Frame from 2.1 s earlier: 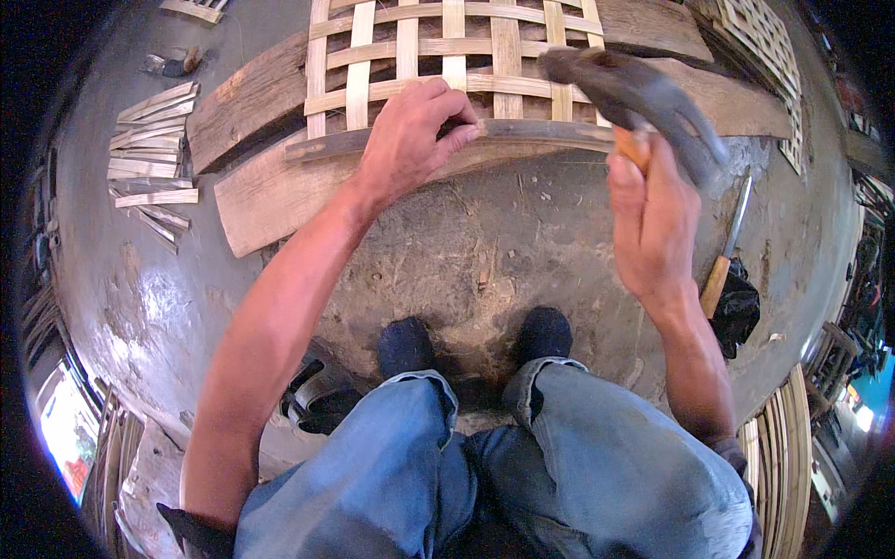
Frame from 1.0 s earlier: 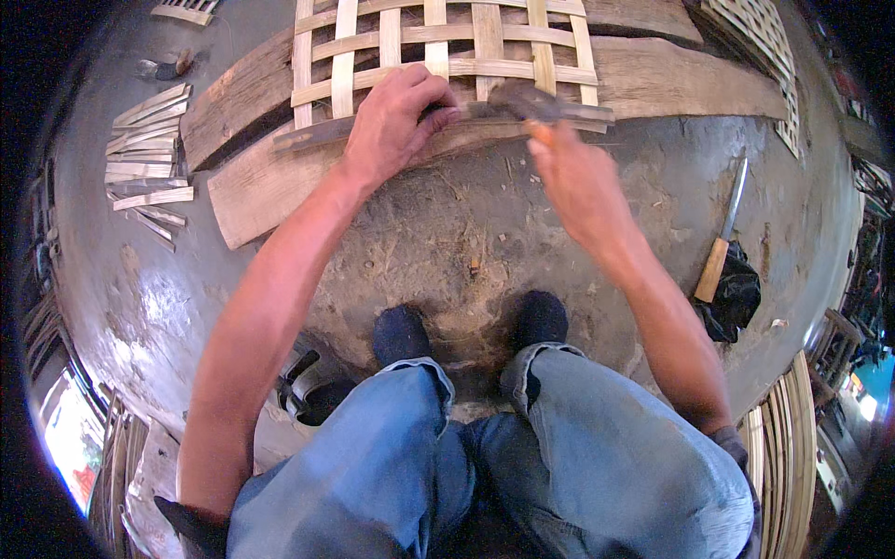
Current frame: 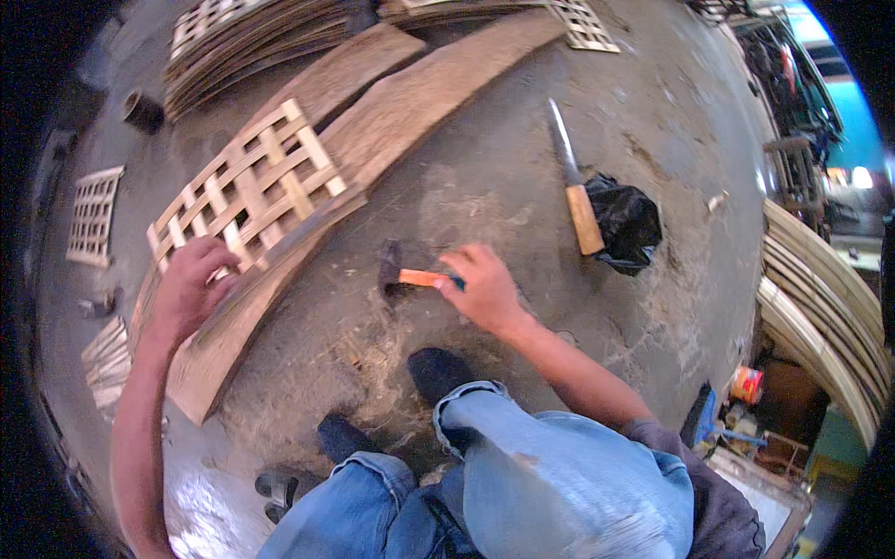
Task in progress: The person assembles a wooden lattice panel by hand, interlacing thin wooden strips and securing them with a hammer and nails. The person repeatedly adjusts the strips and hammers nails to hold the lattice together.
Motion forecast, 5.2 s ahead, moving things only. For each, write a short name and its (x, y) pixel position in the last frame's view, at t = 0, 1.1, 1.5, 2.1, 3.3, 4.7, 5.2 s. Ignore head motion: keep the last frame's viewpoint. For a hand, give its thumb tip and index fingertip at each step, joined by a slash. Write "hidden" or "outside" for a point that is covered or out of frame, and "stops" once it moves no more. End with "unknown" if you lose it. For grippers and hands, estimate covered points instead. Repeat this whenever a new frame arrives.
woven lattice panel with dark edge strip: (252, 196) (228, 219) (228, 219) (228, 219) (228, 219) (205, 195) (213, 246)
left hand: (222, 285)/(221, 267) (198, 282)/(196, 273) (183, 284)/(182, 276) (187, 284)/(186, 277) (186, 296)/(178, 288) (143, 278)/(137, 272) (178, 344)/(167, 335)
right hand: (444, 272)/(452, 259) (610, 230)/(619, 228) (620, 231)/(623, 225) (634, 226)/(634, 224) (384, 197)/(385, 201) (365, 184)/(370, 197) (331, 210)/(334, 209)

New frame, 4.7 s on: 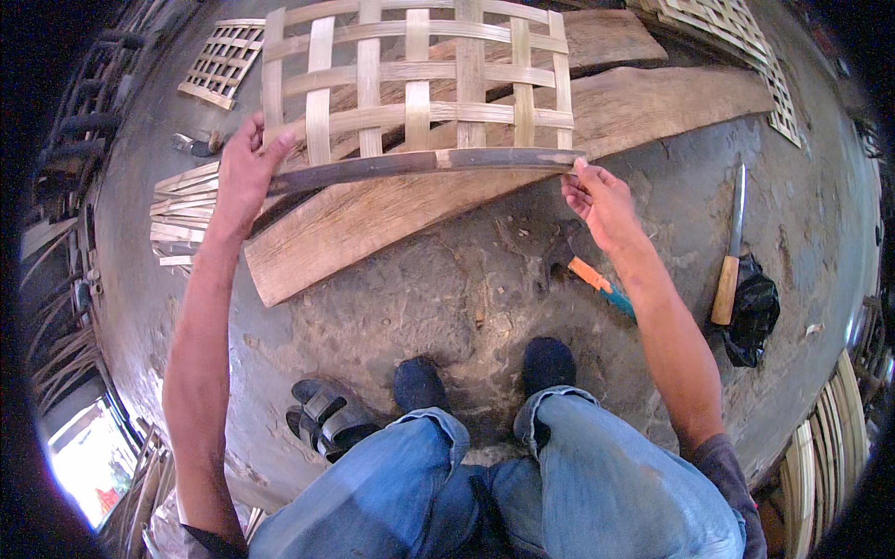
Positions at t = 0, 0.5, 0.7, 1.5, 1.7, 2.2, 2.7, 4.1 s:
woven lattice panel with dark edge strip: (418, 84) (395, 138) (395, 139) (399, 136) (396, 137) (396, 139) (396, 142) (382, 135)
left hand: (294, 133)/(285, 126) (295, 215)/(284, 201) (350, 200)/(333, 160) (500, 198)/(503, 162) (497, 198)/(501, 164) (500, 199)/(500, 160) (498, 198)/(500, 163) (484, 196)/(480, 158)
right hand: (580, 160)/(576, 174) (540, 168)/(540, 167) (541, 169)/(541, 167) (538, 188)/(540, 157) (536, 189)/(536, 161) (535, 188)/(533, 165) (533, 185)/(535, 162) (518, 188)/(517, 161)

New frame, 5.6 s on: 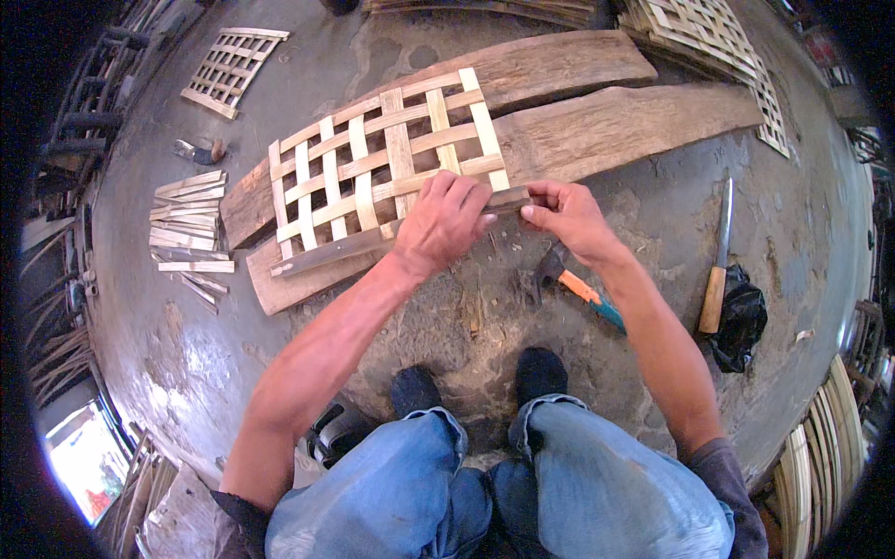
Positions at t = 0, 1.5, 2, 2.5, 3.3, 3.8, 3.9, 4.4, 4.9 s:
left hand: (488, 220)/(487, 192) (489, 212)/(487, 186) (489, 211)/(484, 178) (481, 209)/(476, 173) (463, 279)/(464, 268) (467, 251)/(473, 232) (459, 228)/(468, 208) (416, 240)/(423, 203) (417, 243)/(431, 213)
right hand: (522, 211)/(517, 193) (526, 204)/(522, 171) (521, 204)/(521, 176) (509, 195)/(506, 192) (504, 204)/(505, 216) (506, 204)/(508, 217) (501, 212)/(503, 213) (504, 217)/(500, 201) (446, 230)/(441, 242)

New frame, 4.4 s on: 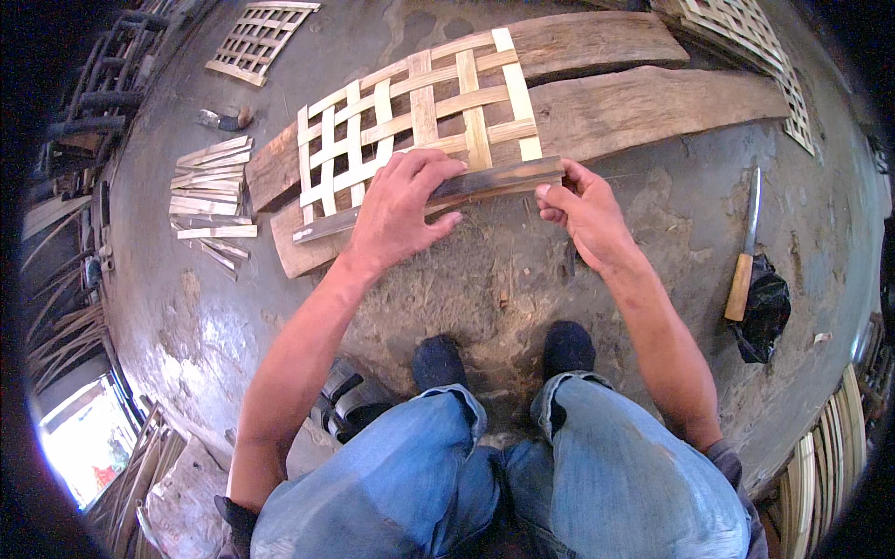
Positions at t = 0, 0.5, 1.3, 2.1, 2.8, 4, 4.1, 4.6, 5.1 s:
woven lattice panel with dark edge strip: (413, 126) (416, 136) (411, 132) (410, 133) (415, 124) (397, 140) (399, 139) (399, 135) (401, 143)
left hand: (447, 207)/(456, 168) (446, 211)/(462, 180) (443, 207)/(457, 172) (442, 199)/(460, 164) (506, 197)/(509, 156) (509, 185)/(507, 155) (510, 186)/(506, 155) (511, 191)/(508, 158) (513, 191)/(513, 162)
right hand: (537, 186)/(533, 171) (477, 199)/(471, 212) (483, 205)/(478, 215) (532, 209)/(534, 188) (543, 186)/(534, 171) (537, 167)/(534, 162) (543, 173)/(539, 156) (549, 180)/(542, 154) (573, 209)/(581, 201)

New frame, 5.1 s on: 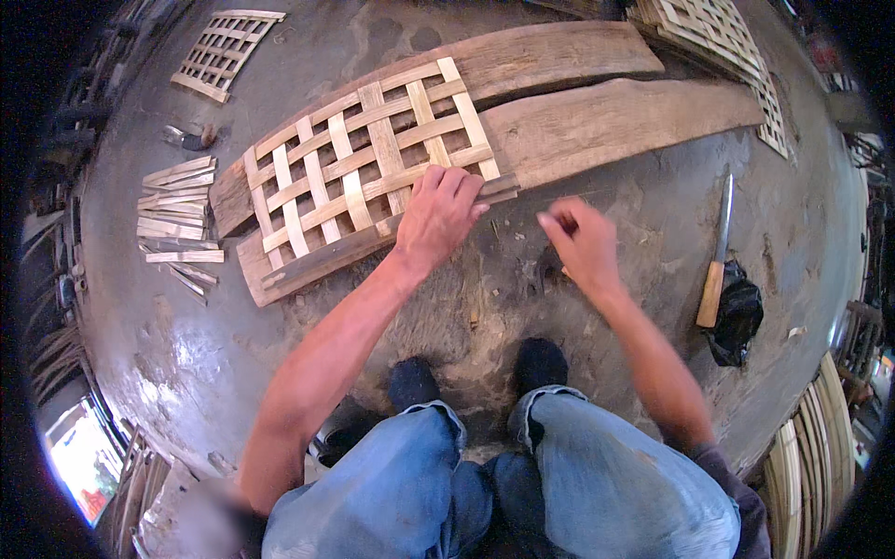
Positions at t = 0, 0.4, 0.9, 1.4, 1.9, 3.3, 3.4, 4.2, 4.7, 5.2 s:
claw hammer with orange and teal handle: (555, 264) (555, 264) (555, 264) (555, 264) (555, 264) (560, 207) (548, 196) (552, 183) (579, 200) (578, 263)
left hand: (481, 210)/(482, 182) (482, 209)/(478, 176) (478, 197)/(471, 166) (480, 191)/(473, 168) (486, 180)/(483, 151) (489, 175)/(485, 158) (488, 175)/(482, 152) (486, 177)/(474, 148) (482, 180)/(469, 147) (469, 194)/(464, 163)
right hand: (543, 229)/(551, 220) (608, 553)/(631, 554) (546, 294)/(551, 293) (499, 169)/(499, 159) (519, 172)/(507, 162) (556, 219)/(555, 204) (547, 202)/(545, 184) (541, 187)/(540, 173) (569, 214)/(576, 194) (563, 247)/(571, 227)

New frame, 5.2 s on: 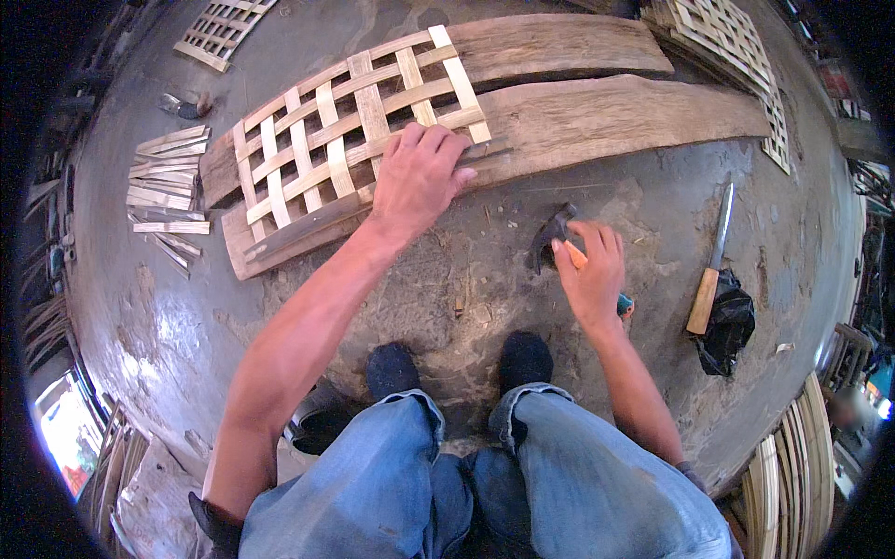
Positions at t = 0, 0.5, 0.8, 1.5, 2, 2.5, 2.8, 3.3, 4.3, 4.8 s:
claw hammer with orange and teal handle: (575, 256) (541, 254) stops
left hand: (467, 175)/(465, 143) (469, 180)/(469, 143) (470, 191)/(471, 161) (473, 192)/(473, 161) (474, 195)/(476, 169) (474, 193)/(473, 168) (474, 192)/(474, 161) (475, 195)/(473, 166) (473, 189)/(471, 158) (473, 188)/(472, 160)
right hand: (561, 239)/(570, 218) (513, 157)/(508, 150) (513, 168)/(510, 160) (511, 180)/(517, 163) (511, 172)/(507, 171) (509, 166)/(516, 166) (511, 177)/(520, 167) (509, 181)/(534, 178) stops

